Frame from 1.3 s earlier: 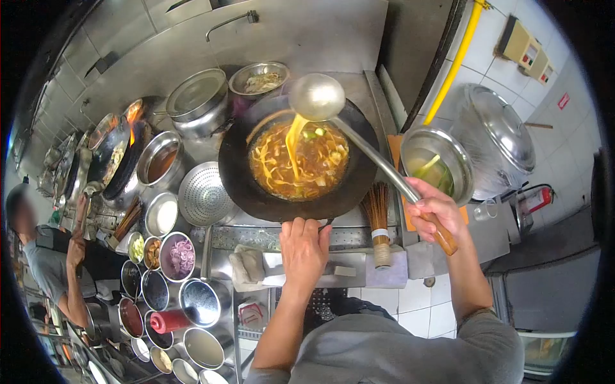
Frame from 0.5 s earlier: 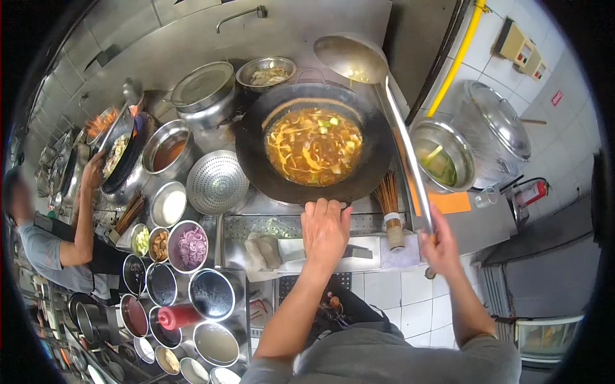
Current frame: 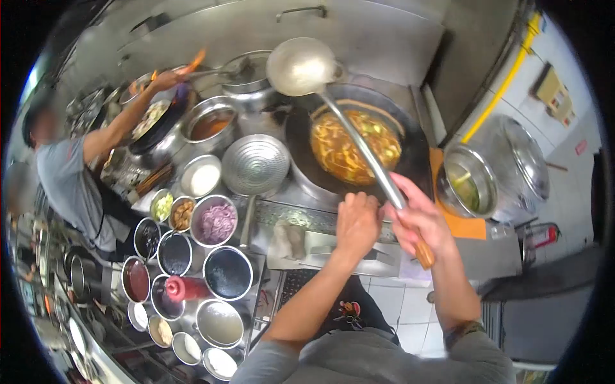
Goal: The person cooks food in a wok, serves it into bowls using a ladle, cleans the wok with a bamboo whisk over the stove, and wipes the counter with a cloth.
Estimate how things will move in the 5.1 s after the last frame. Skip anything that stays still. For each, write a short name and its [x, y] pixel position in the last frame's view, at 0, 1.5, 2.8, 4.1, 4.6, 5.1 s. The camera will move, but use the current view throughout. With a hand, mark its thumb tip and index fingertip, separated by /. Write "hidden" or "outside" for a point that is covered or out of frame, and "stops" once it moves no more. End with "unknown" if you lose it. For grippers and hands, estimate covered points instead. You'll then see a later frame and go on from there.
steel ladle with wooden handle: [349, 130] [420, 107] [477, 187] stops
left hand: [380, 209]/[374, 209] [382, 184]/[376, 179] [322, 301]/[320, 302] unknown
right hand: [399, 212]/[389, 176] [453, 173]/[445, 147] [462, 192]/[461, 176] unknown

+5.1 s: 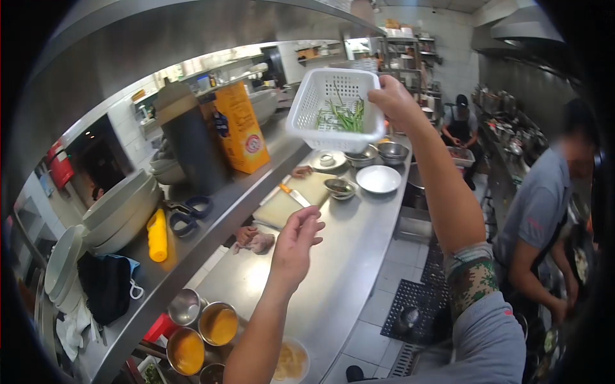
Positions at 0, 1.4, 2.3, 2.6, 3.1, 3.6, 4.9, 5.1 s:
white plastic basket: [337, 108] hidden [382, 338] [341, 299] [385, 345] stops

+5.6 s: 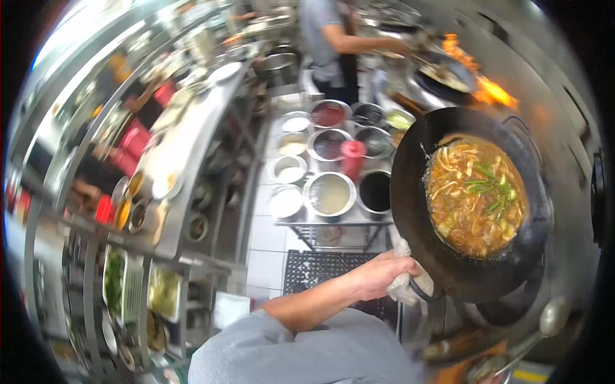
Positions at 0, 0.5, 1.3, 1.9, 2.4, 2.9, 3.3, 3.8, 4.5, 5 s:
black wok: [471, 204] [250, 210] [208, 267] [208, 267] [205, 269] [206, 269] [207, 269] [207, 270] [201, 268] [201, 251]
steel ladle with wooden handle: [524, 348] [436, 144] [192, 185] [200, 211] [208, 251] [217, 247] [235, 244] [199, 232] [210, 255] [201, 212]
bunch of cut green onions: [491, 188] [242, 196] [191, 247] [191, 249] hidden hidden hidden hidden hidden hidden
beige cloth: [409, 278] [267, 311] [261, 305] [258, 302] [250, 307] [252, 308] [253, 308] [253, 311] [247, 306] [252, 282]
left hand: [413, 268]/[419, 267] [262, 309]/[266, 296] [247, 304]/[249, 296] [245, 299]/[247, 292] [238, 304]/[237, 299] [241, 306]/[239, 300] [241, 306]/[243, 300] [240, 310]/[243, 304] [237, 303]/[236, 297] [241, 280]/[243, 273]
right hand: [497, 370]/[500, 370] [438, 216]/[433, 204] [213, 189]/[207, 180] [230, 210]/[218, 201] [232, 245]/[215, 239] [240, 240]/[226, 233] [256, 245]/[247, 238] [225, 233]/[212, 222] [232, 252]/[226, 251] [204, 204]/[204, 205]

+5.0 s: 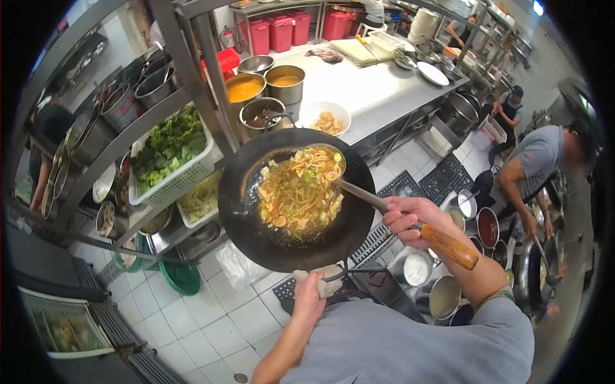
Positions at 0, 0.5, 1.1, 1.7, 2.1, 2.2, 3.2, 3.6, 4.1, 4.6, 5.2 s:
steel ladle with wooden handle: [375, 201] [393, 107] [375, 126] [368, 128] [361, 177] [357, 206] [383, 191] [394, 122] [371, 129] [374, 125] [330, 176]
left hand: [319, 273]/[323, 266] [324, 270]/[328, 261] [320, 279]/[324, 271] [316, 284]/[317, 278] [315, 282]/[313, 275] [319, 280]/[317, 271] [319, 274]/[321, 265] [325, 272]/[324, 264] [326, 272]/[326, 265] [322, 279]/[324, 273] [319, 282]/[315, 272]
right hand: [391, 203]/[391, 204] [418, 111]/[427, 118] [389, 142]/[384, 135] [384, 158]/[382, 137] [396, 212]/[386, 190] [388, 238]/[379, 217] [409, 199]/[405, 196] [412, 130]/[422, 137] [382, 150]/[379, 136] [391, 154]/[385, 141] [364, 198]/[352, 178]

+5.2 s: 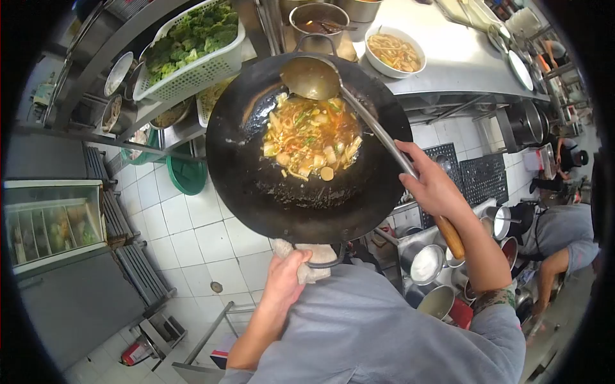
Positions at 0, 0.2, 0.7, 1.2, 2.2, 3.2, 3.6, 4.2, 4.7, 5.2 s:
black wok: [308, 148] [300, 152] [294, 155] [292, 158] [320, 144] [299, 152] [293, 156] [289, 160] [292, 164] [300, 177]
steel ladle with wooden handle: [373, 127] [346, 159] [366, 216] [324, 233] [447, 87] [361, 192] [387, 156] [386, 200] [314, 270] [324, 262]
beige cloth: [309, 261] [295, 261] [318, 265] [298, 265] [307, 263] [287, 261] [285, 261] [294, 266] [292, 262] [274, 265]
left hand: [308, 254]/[308, 237] [293, 254]/[296, 240] [319, 260]/[327, 257] [300, 256]/[308, 251] [304, 255]/[303, 241] [285, 254]/[288, 240] [285, 254]/[288, 238] [298, 258]/[303, 240] [297, 257]/[302, 244] [279, 260]/[284, 238]
right hand: [404, 176]/[400, 142] [394, 214]/[384, 178] [376, 281]/[382, 257] [355, 286]/[345, 263] [447, 118]/[448, 101] [426, 239]/[406, 207] [410, 214]/[412, 180] [397, 261]/[405, 229] [358, 333]/[350, 301] [368, 308]/[353, 286]

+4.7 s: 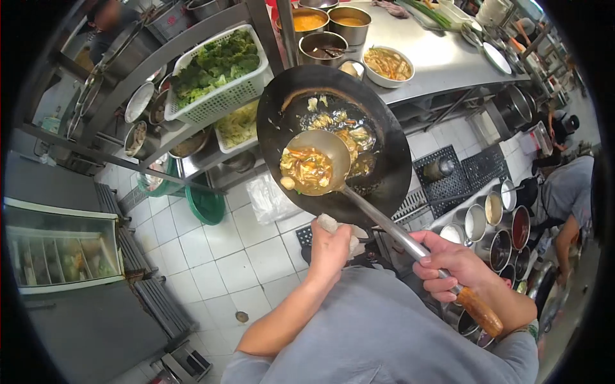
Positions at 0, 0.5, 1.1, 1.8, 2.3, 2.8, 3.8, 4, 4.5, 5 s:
black wok: [334, 148] [344, 155] [344, 159] [341, 154] [344, 151] [356, 138] [361, 134] [362, 133] [358, 137] [361, 143]
steel ladle with wooden handle: [375, 216] [380, 212] [379, 214] [399, 201] [372, 202] [440, 115] [451, 73] [442, 81] [434, 90] [465, 147]
beige cloth: [344, 236] [328, 239] [329, 239] [331, 236] [319, 230] [345, 230] [355, 230] [357, 229] [350, 234] [322, 253]
left hand: [348, 230]/[351, 217] [334, 232]/[335, 213] [330, 230]/[329, 214] [331, 227]/[328, 208] [320, 219]/[320, 204] [341, 219]/[345, 210] [351, 221]/[350, 213] [351, 219]/[352, 214] [345, 226]/[344, 220] [320, 246]/[322, 231]
right hand: [425, 263]/[409, 241] [425, 245]/[407, 230] [416, 251]/[402, 233] [421, 236]/[415, 220] [422, 236]/[404, 220] [464, 142]/[456, 133] [462, 98]/[457, 88] [456, 110]/[453, 97] [449, 120]/[447, 102] [472, 218]/[478, 189]

